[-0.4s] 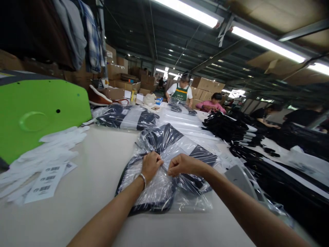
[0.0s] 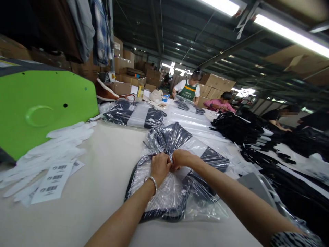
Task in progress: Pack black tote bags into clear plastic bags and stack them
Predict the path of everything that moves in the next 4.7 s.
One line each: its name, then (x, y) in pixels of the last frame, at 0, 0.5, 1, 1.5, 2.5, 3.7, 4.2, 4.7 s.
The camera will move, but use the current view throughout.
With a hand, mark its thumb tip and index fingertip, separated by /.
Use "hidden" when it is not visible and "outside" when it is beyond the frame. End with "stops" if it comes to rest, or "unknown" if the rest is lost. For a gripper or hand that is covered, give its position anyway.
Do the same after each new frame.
black tote bag in clear plastic bag: (174, 170) (175, 169) (174, 168) (175, 166) (176, 167) (174, 167) (181, 170) (176, 171)
right hand: (174, 172)/(177, 168) (190, 164)/(193, 150) (304, 217)/(302, 226) (323, 225)/(322, 229) (326, 241)/outside outside unknown

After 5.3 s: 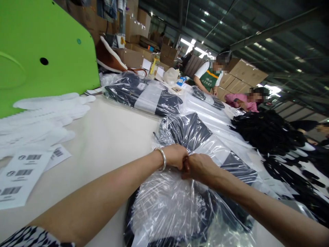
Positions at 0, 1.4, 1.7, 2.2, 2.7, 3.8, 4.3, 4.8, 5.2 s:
black tote bag in clear plastic bag: (191, 178) (197, 174) (202, 173) (202, 179) (202, 199) outside hidden hidden (215, 200)
left hand: (182, 169)/(183, 165) (151, 161)/(147, 155) (137, 190)/(132, 176) outside outside outside unknown
right hand: (185, 175)/(188, 172) (183, 143)/(183, 135) (174, 150)/(180, 136) (246, 178)/(242, 166) (265, 230)/(244, 219) unknown

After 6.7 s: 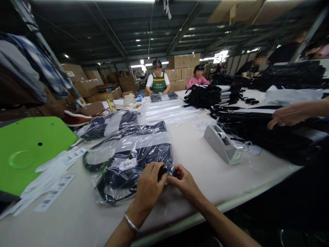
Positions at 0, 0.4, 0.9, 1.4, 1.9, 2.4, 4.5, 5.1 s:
black tote bag in clear plastic bag: (134, 158) (134, 158) (134, 158) (133, 161) (132, 164) (133, 162) (140, 161) (138, 163)
left hand: (164, 172)/(164, 166) (161, 168)/(161, 169) (167, 177)/(171, 172) (165, 193)/(172, 182) (162, 174)/(164, 172) (163, 172)/(172, 179) (177, 166)/(174, 166) (178, 166)/(177, 168)
right hand: (168, 177)/(171, 172) (166, 177)/(173, 173) (168, 174)/(173, 172) (167, 174)/(168, 176) (164, 177)/(164, 175) (169, 168)/(171, 179) (213, 164)/(215, 165) (181, 167)/(191, 167)

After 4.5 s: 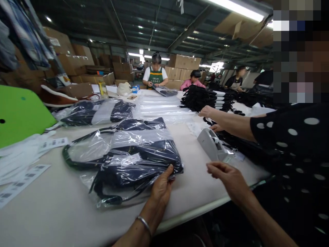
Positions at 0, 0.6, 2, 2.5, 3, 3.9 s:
black tote bag in clear plastic bag: (134, 156) (131, 158) (117, 178) (101, 192) (135, 170) (133, 159)
right hand: (209, 168)/(209, 169) (178, 168)/(186, 169) outside (155, 177)/(158, 173) (168, 195)/(165, 192) (141, 201)/(136, 203)

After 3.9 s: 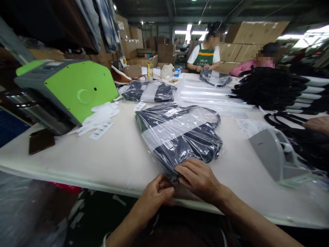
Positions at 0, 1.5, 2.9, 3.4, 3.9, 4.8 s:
left hand: (176, 188)/(175, 178) (183, 167)/(177, 165) (184, 167)/(179, 156) (192, 169)/(188, 162) (193, 166)/(187, 159) (190, 170)/(186, 164)
right hand: (181, 173)/(176, 173) (282, 166)/(280, 156) (295, 188)/(303, 192) (198, 172)/(206, 174) (199, 186)/(203, 179) (196, 179)/(192, 167)

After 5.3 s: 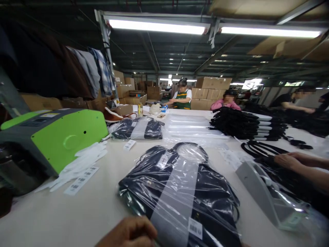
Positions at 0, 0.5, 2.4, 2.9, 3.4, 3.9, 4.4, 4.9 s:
black tote bag in clear plastic bag: (180, 196) (178, 186) (138, 124) stops
barcode label sheet: (130, 145) (130, 145) (130, 145) (121, 153) (73, 170) stops
white glove: (75, 169) (75, 169) (75, 169) (75, 169) (75, 169) (75, 169) (93, 153) (98, 170)
left hand: (149, 217)/(151, 217) (154, 158)/(150, 161) (128, 136)/(126, 137) (121, 155)/(128, 148) (78, 181)/(83, 176) (83, 166)/(84, 162) (93, 158)/(90, 156) (87, 166)/(97, 163)

